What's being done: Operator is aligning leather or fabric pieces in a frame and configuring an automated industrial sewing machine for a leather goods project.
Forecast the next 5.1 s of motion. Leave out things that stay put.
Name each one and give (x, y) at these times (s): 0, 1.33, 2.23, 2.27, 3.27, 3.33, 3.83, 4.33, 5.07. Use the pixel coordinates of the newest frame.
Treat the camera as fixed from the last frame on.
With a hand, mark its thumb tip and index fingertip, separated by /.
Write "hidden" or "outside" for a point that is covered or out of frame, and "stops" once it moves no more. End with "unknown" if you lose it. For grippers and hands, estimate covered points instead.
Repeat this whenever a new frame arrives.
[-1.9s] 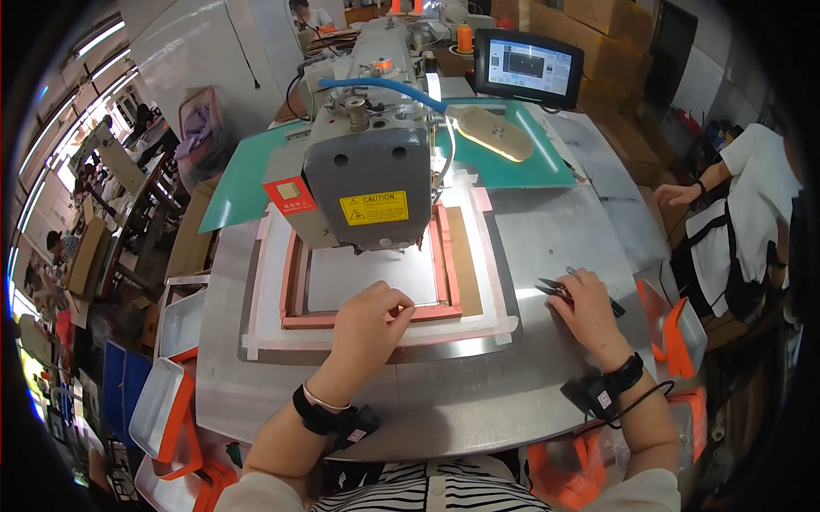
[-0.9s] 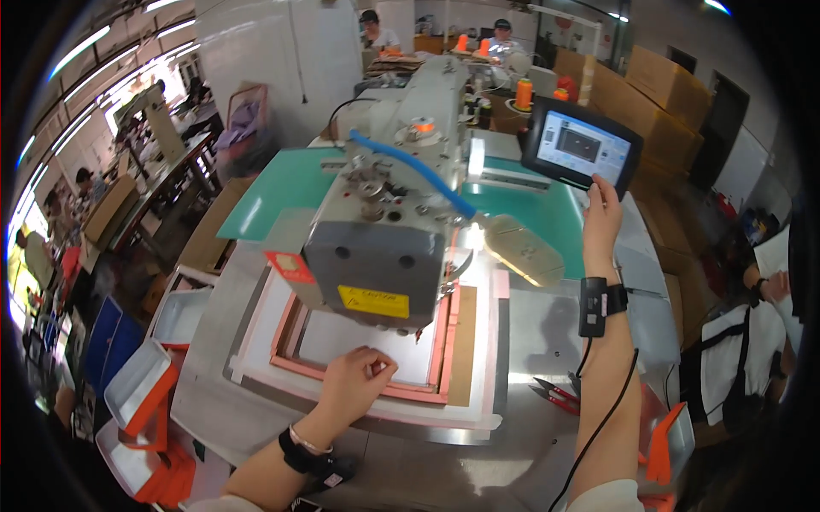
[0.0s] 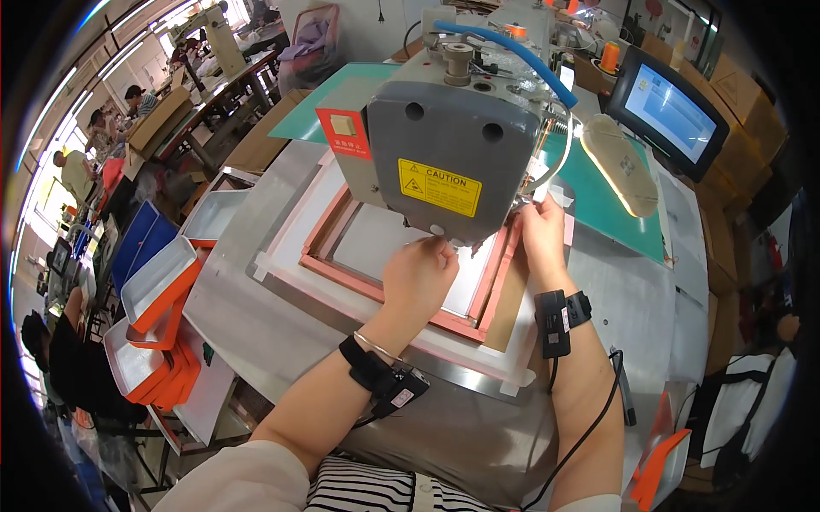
orange sewing thread: (464, 252) (464, 251) (490, 323) (496, 325) hidden hidden hidden hidden hidden
left hand: (446, 256)/(440, 260) (452, 249)/(437, 259) (462, 297)/(466, 289) (465, 307)/(469, 301) (384, 325)/(401, 319) (377, 317)/(394, 313) (394, 243)/(406, 237) (439, 254)/(459, 246) (337, 206)/(345, 200)
right hand: (517, 194)/(512, 198) (468, 251)/(466, 241) (510, 344)/(506, 348) (512, 346)/(505, 354) (626, 117)/(625, 108) (595, 98)/(597, 85) (540, 80)/(557, 67) (529, 71)/(543, 60) (588, 143)/(598, 138)

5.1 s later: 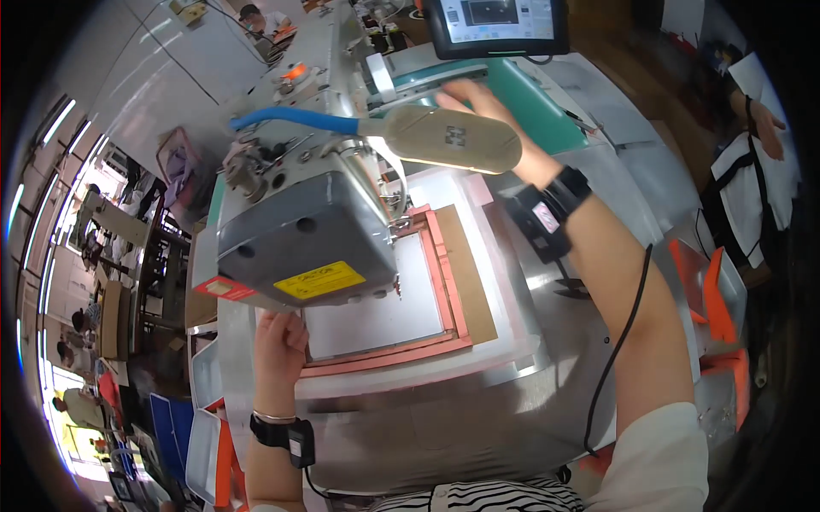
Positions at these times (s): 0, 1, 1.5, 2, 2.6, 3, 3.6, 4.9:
left hand: (280, 314)/(283, 304) (279, 330)/(284, 328) (307, 323)/(316, 322) (330, 336)/(333, 334) (350, 330)/(347, 328) (344, 318)/(341, 315) (347, 318)/(340, 317) (354, 318)/(352, 313)
right hand: (436, 102)/(445, 87) (480, 70)/(477, 64) (531, 162)/(525, 148) (557, 157)/(548, 145) (513, 89)/(513, 85) (521, 55)/(520, 52) (473, 48)/(472, 43) (464, 32)/(456, 15)

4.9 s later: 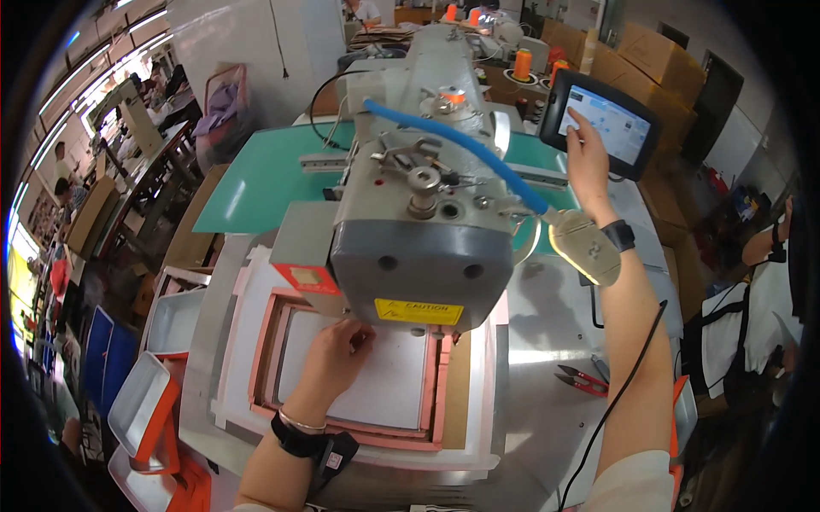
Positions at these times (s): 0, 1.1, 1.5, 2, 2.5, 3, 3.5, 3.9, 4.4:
orange sewing thread: hidden hidden hidden hidden (461, 381) (442, 362) (437, 359) (441, 384) (467, 414)
left hand: (365, 341)/(364, 335) (369, 339)/(368, 332) (363, 343)/(360, 338) (365, 343)/(361, 339) (439, 465)/(446, 462) (413, 332)/(403, 334) (421, 323)/(414, 327) (432, 404)/(430, 401) (475, 510)/(498, 486)
right hand: (569, 129)/(568, 110) (585, 149)/(590, 135) (618, 168)/(616, 161) (604, 170)/(600, 162) (467, 369)/(463, 370) (450, 408)/(448, 409) (445, 407)/(446, 407) (447, 401)/(446, 404) (484, 432)/(472, 435)

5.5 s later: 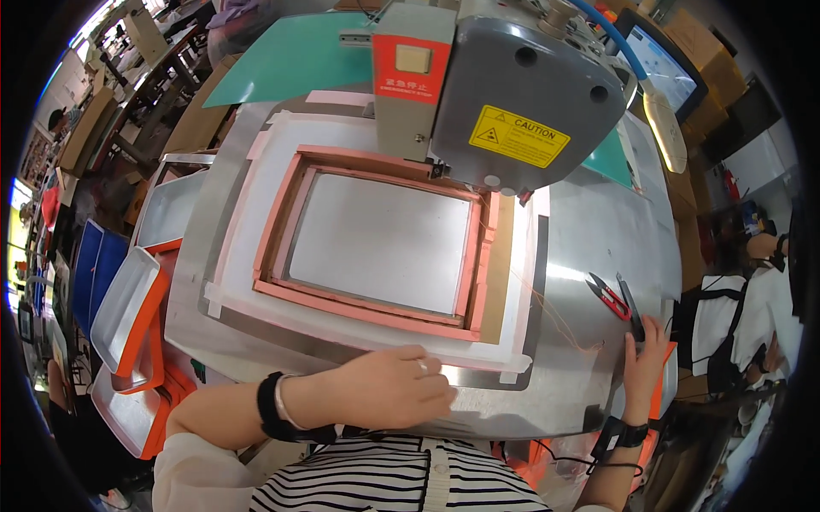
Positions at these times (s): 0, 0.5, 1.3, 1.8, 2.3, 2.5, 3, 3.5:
dark metal tweezers: (630, 307) (629, 301) (534, 204) (505, 194) (518, 200) (515, 198) (505, 195) (504, 211)
orange sewing thread: (551, 314) (551, 314) (551, 314) (551, 314) (551, 314) (551, 314) (551, 314) (524, 257)
left hand: (429, 411)/(446, 398) (390, 349)/(406, 317) (387, 346)/(390, 338) (398, 350)/(402, 337) (401, 356)/(407, 338) stops
right hand: (638, 333)/(646, 320) (638, 325)/(634, 321) (542, 231)/(551, 222) (541, 236)/(545, 218) (550, 238)/(557, 227) (548, 237)/(556, 228) (538, 235)/(549, 227) (540, 254)/(558, 235)

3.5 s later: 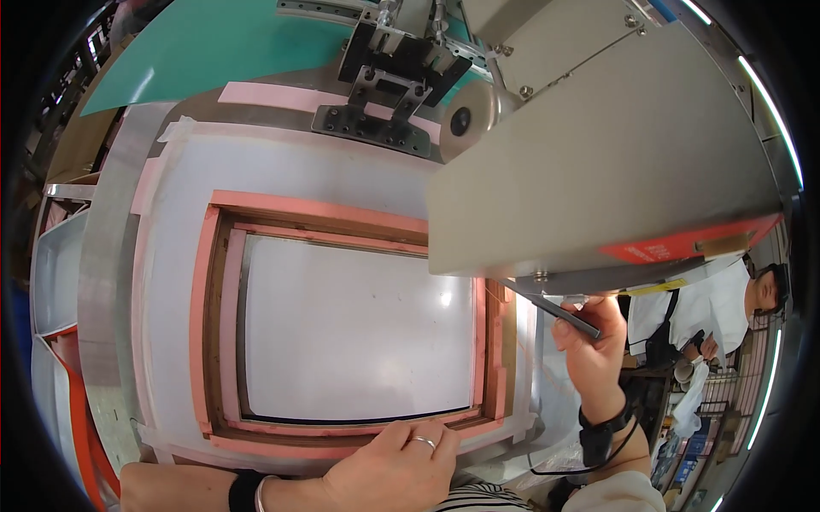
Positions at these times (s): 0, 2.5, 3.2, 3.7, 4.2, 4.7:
dark metal tweezers: (556, 311) (541, 331) (536, 333) (552, 328) (552, 334) (581, 368)
left hand: (427, 466)/(425, 442) (425, 467)/(423, 441) (427, 470)/(427, 439) (428, 467)/(426, 439) (424, 465)/(422, 441) (461, 319)/(462, 305)
right hand: (552, 323)/(571, 302) (508, 321)/(506, 294) (507, 314)/(505, 304) (516, 302)/(509, 300) (520, 310)/(516, 301) (559, 347)/(556, 329)

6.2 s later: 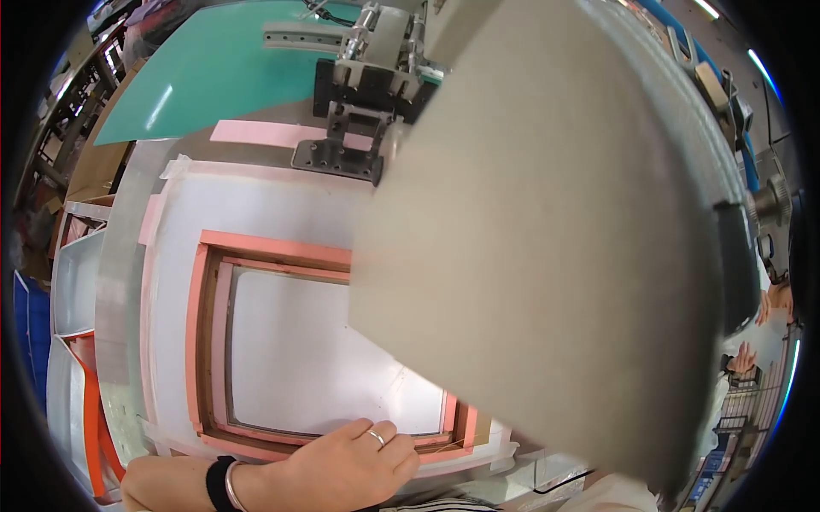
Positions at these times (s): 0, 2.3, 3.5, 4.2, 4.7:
dark metal tweezers: hidden hidden hidden (532, 393) (549, 375)
orange sewing thread: (400, 381) (406, 384) (405, 383) (405, 378) (387, 414)

